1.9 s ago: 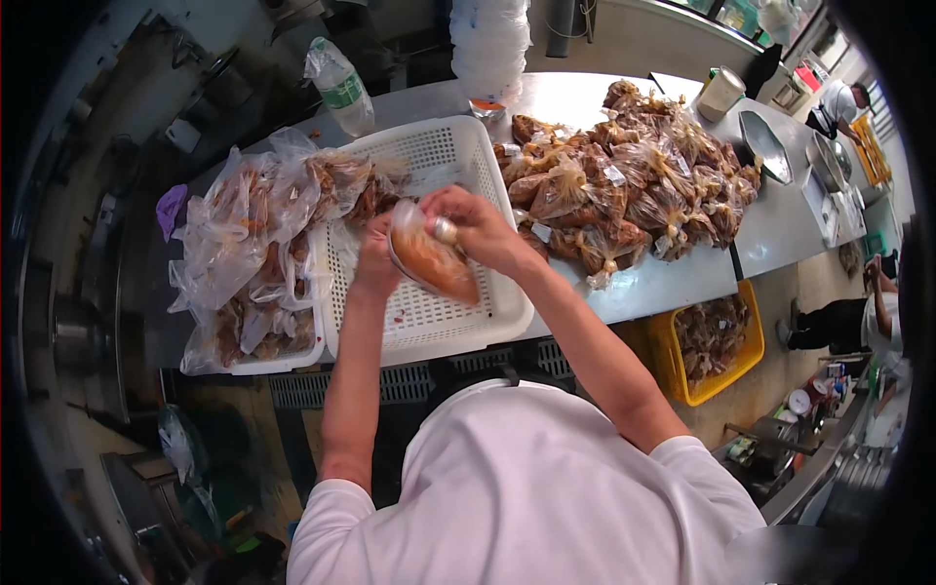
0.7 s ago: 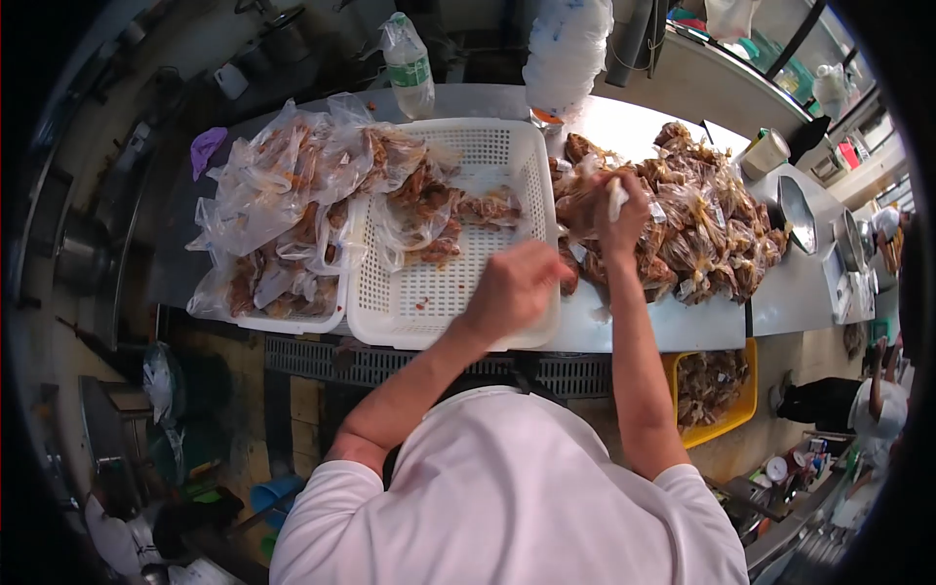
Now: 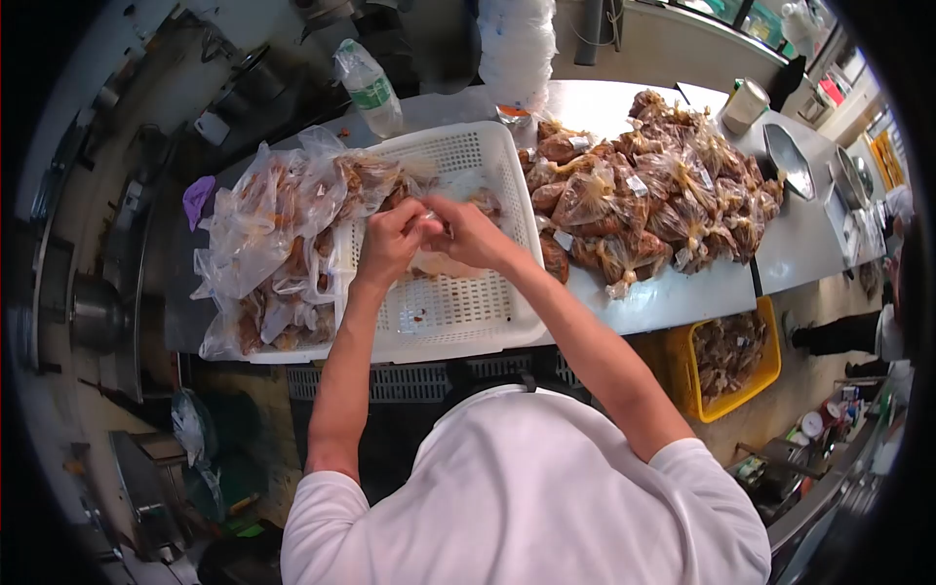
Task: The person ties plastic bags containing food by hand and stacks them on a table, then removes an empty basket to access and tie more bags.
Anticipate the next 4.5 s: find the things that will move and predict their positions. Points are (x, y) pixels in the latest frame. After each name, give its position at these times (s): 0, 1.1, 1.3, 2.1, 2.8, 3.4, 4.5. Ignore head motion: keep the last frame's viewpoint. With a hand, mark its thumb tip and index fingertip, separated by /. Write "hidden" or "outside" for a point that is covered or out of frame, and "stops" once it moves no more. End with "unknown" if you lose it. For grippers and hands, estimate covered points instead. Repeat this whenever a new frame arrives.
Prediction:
clear bag of brown food: (443, 254) (485, 258) (455, 241) (431, 241) (470, 263) (532, 194) hidden
clear bag of brown food: hidden (392, 259) (392, 259) (392, 259) (392, 259) (392, 259) (449, 270)
left hand: (437, 230)/(424, 229) (473, 264)/(455, 230) (453, 243)/(448, 228) (488, 281)/(492, 295) (459, 241)/(451, 227) (499, 256)/(490, 251) (457, 269)/(441, 224)
right hand: (430, 240)/(427, 215) (479, 222)/(467, 214) (451, 260)/(446, 255) (463, 229)/(462, 229) (471, 247)/(473, 246) (548, 187)/(556, 179) (460, 244)/(466, 237)

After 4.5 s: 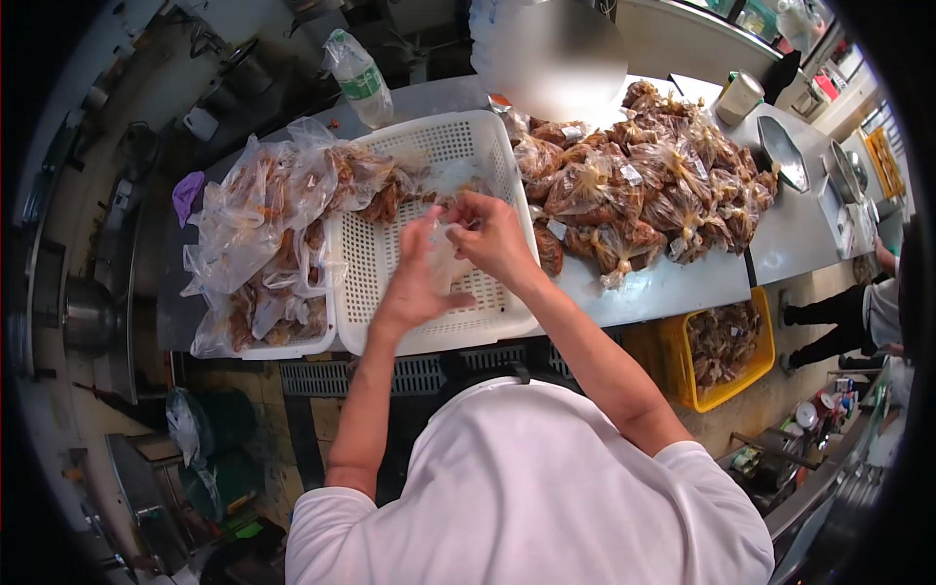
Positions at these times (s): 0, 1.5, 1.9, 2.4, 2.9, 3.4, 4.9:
clear bag of brown food: (443, 260) (448, 250) (399, 227) (436, 240) (482, 256) (587, 135) hidden
clear bag of brown food: (468, 193) (468, 193) (468, 193) (468, 193) (468, 193) (468, 193) (446, 242)
left hand: (450, 259)/(434, 213) (452, 251)/(444, 225) (472, 261)/(486, 266) (451, 242)/(434, 198) (472, 234)/(466, 225) (464, 202)/(461, 193) (391, 200)/(400, 193)
right hand: (453, 234)/(460, 226) (459, 258)/(464, 252) (441, 216)/(443, 220) (448, 220)/(447, 215) (474, 236)/(475, 227) (586, 139)/(591, 122) (499, 196)/(494, 190)

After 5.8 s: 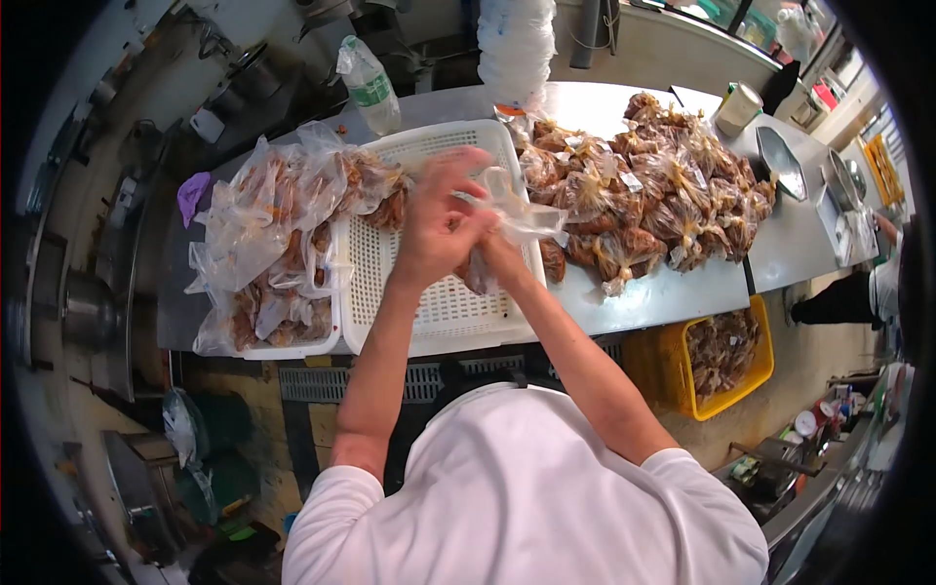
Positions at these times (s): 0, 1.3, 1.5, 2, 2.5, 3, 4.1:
clear bag of brown food: (483, 256) (453, 260) (388, 233) (441, 236) (484, 255) (587, 162) hidden
left hand: (488, 210)/(481, 170) (438, 268)/(433, 265) (466, 262)/(477, 262) (453, 237)/(440, 208) (483, 241)/(476, 228) (386, 212)/(370, 193) (438, 246)/(435, 229)
right hand: (464, 218)/(460, 203) (463, 249)/(460, 233) (425, 229)/(424, 226) (449, 224)/(449, 219) (484, 246)/(490, 240) (596, 166)/(606, 156) (461, 247)/(460, 232)

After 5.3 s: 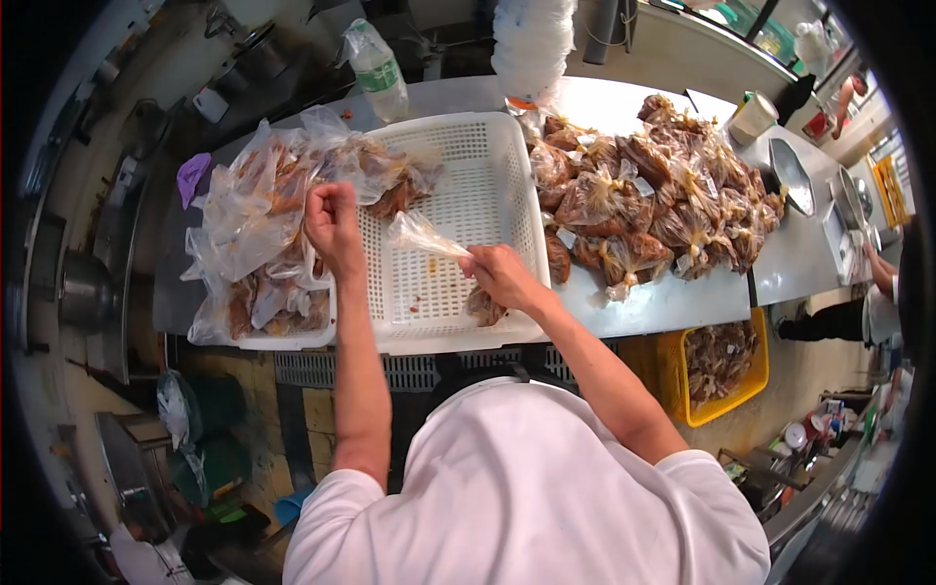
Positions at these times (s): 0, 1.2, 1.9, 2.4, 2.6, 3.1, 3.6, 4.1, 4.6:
clear bag of brown food: (484, 297) (460, 263) (494, 245) hidden hidden hidden hidden hidden hidden
clear bag of brown food: (366, 165) (366, 165) (366, 165) (363, 159) (393, 180) (472, 276) (530, 235) (461, 230) (473, 269)
left hand: (356, 187)/(360, 201) (453, 235)/(444, 215) (514, 265)/(509, 260) (347, 167)/(347, 158) (375, 139)/(373, 135) (452, 242)/(445, 238) (523, 241)/(522, 189) (472, 223)/(463, 196) (469, 259)/(452, 242)
right hand: (459, 265)/(473, 273) (459, 233)/(458, 228) (525, 239)/(530, 233) (522, 203)/(527, 180) (449, 212)/(449, 165) (482, 236)/(482, 225) (470, 235)/(473, 208) (461, 239)/(461, 241) (467, 261)/(473, 264)

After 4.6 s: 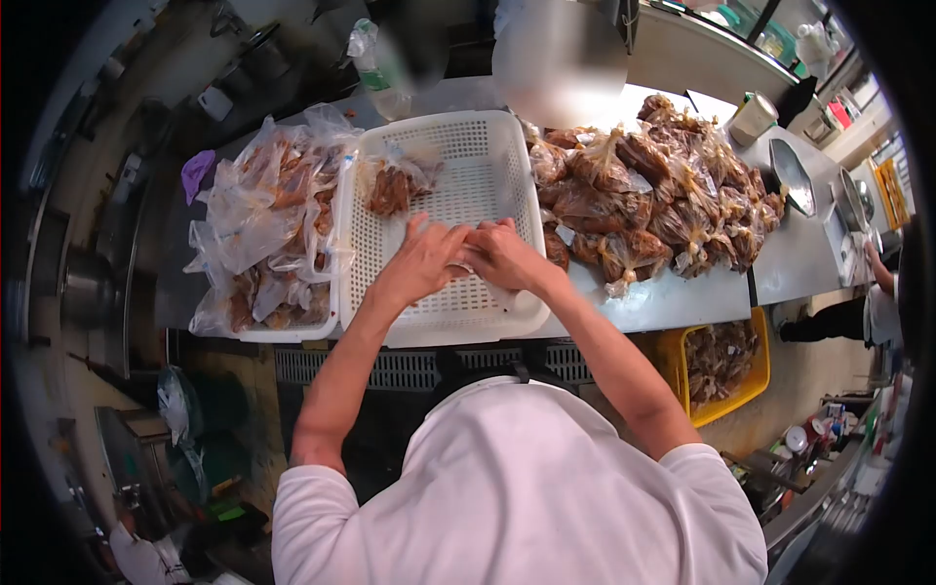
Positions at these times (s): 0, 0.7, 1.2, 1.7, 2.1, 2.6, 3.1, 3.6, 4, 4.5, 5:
clear bag of brown food: (471, 260) (449, 263) (474, 239) (485, 248) (695, 157) hidden hidden hidden hidden hidden hidden
clear bag of brown food: (389, 187) (389, 187) (389, 187) (389, 187) (389, 187) (392, 192) (461, 235) (455, 262) (531, 244) (473, 264) (491, 277)
left hand: (467, 251)/(451, 235) (438, 238)/(436, 206) (459, 236)/(453, 225) (525, 266)/(512, 261) (387, 216)/(376, 205) (385, 175)/(381, 172) (431, 222)/(420, 226) (461, 248)/(440, 245) (535, 257)/(524, 241) (450, 201)/(457, 202) (463, 241)/(458, 216)
right hand: (466, 254)/(472, 257) (447, 228)/(445, 229) (468, 239)/(468, 237) (496, 261)/(508, 253) (691, 173)/(691, 148) (607, 161)/(618, 134) (466, 221)/(452, 194) (467, 241)/(460, 227) (482, 235)/(504, 205) (472, 251)/(460, 247) (469, 262)/(465, 256)

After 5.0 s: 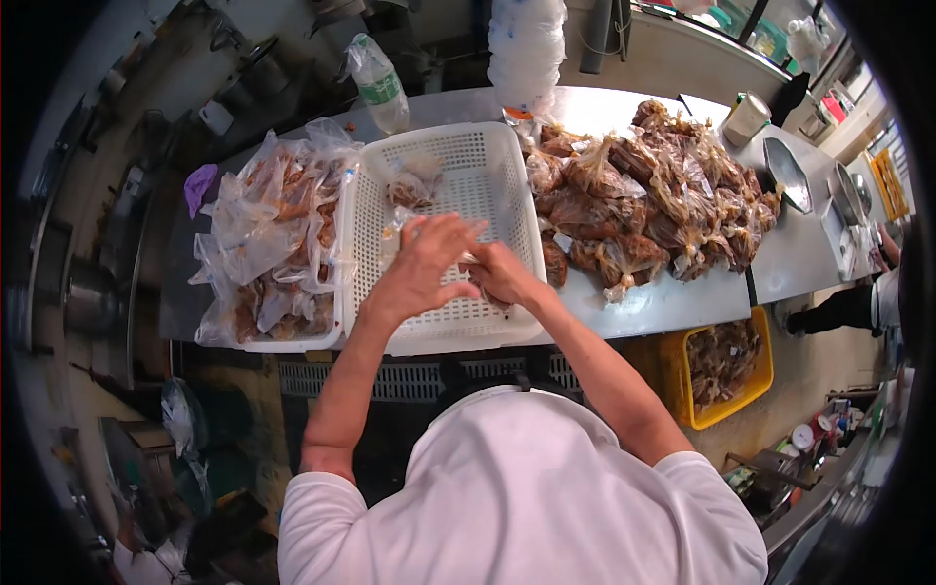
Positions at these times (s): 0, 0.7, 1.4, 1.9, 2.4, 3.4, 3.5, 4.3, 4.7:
clear bag of brown food: (490, 285) (448, 265) (477, 243) (512, 238) (675, 183) hidden hidden hidden hidden
clear bag of brown food: (412, 184) (412, 184) (412, 184) (412, 184) (420, 179) (457, 261) (456, 256) (426, 231) (477, 280)
left hand: (461, 250)/(456, 226) (425, 231)/(434, 226) (451, 231)/(448, 228) (548, 265)/(533, 256) (415, 183)/(400, 169) (459, 241)/(451, 227) (464, 232)/(459, 221) (445, 213)/(434, 201) (448, 243)/(430, 219)
right hand: (468, 270)/(464, 265) (436, 237)/(433, 234) (467, 242)/(465, 239) (531, 249)/(542, 240) (670, 180)/(678, 162) (465, 227)/(468, 215) (464, 234)/(469, 198) (440, 262)/(451, 257) (456, 254)/(461, 254)

